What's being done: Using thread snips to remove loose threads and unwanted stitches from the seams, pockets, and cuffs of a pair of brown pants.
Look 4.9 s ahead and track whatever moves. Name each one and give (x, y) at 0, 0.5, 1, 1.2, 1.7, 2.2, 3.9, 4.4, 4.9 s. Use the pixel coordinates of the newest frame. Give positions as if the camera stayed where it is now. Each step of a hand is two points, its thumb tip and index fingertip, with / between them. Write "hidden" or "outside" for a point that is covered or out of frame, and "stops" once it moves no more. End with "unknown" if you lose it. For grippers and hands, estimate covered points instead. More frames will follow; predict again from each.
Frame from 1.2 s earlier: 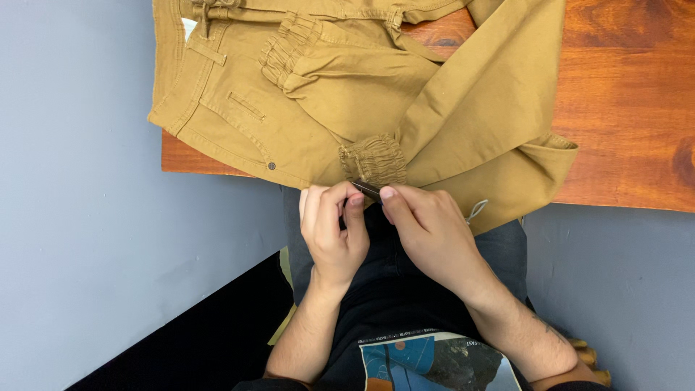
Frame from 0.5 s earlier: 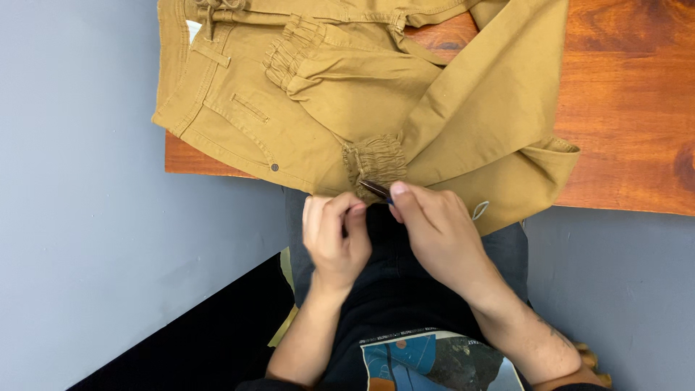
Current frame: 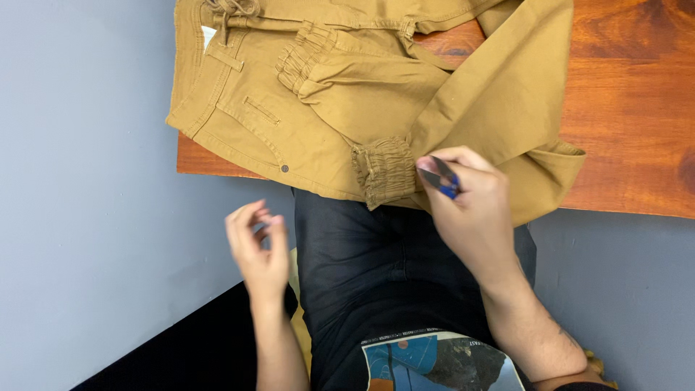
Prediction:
brown jogger pants: (393, 76) (401, 71) (408, 70) (425, 70) (428, 65) (419, 62) (412, 64) (395, 69) (394, 67)
blue-handled thread snips: (443, 181) (525, 172) (589, 201) (612, 216) (637, 233) (628, 239) (689, 282) hidden hidden
left hand: (274, 219)/(263, 203) (393, 163)/(401, 142) (487, 183)/(511, 181) (517, 166)/(537, 175) (512, 160)/(533, 159) (514, 163)/(521, 155) (582, 204)/(597, 211) outside (352, 107)/(293, 67)
right hand: (416, 163)/(428, 192) (495, 168)/(486, 159) (546, 200)/(554, 186) (582, 202)/(595, 193) (569, 188)/(600, 170) (586, 177)/(594, 180) (661, 236)/(677, 266) outside unknown

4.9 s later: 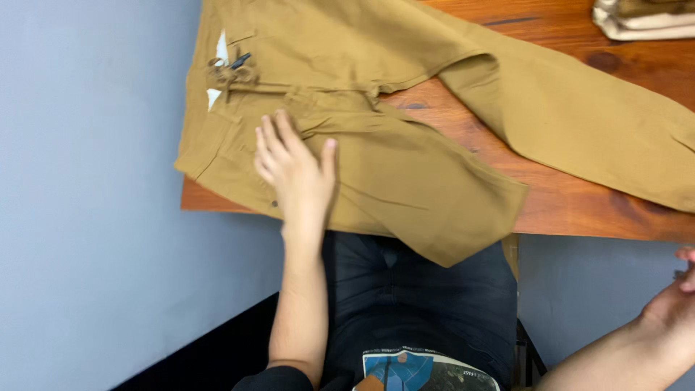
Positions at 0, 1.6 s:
left hand: (341, 145)/(291, 114) (456, 311)/(496, 286)

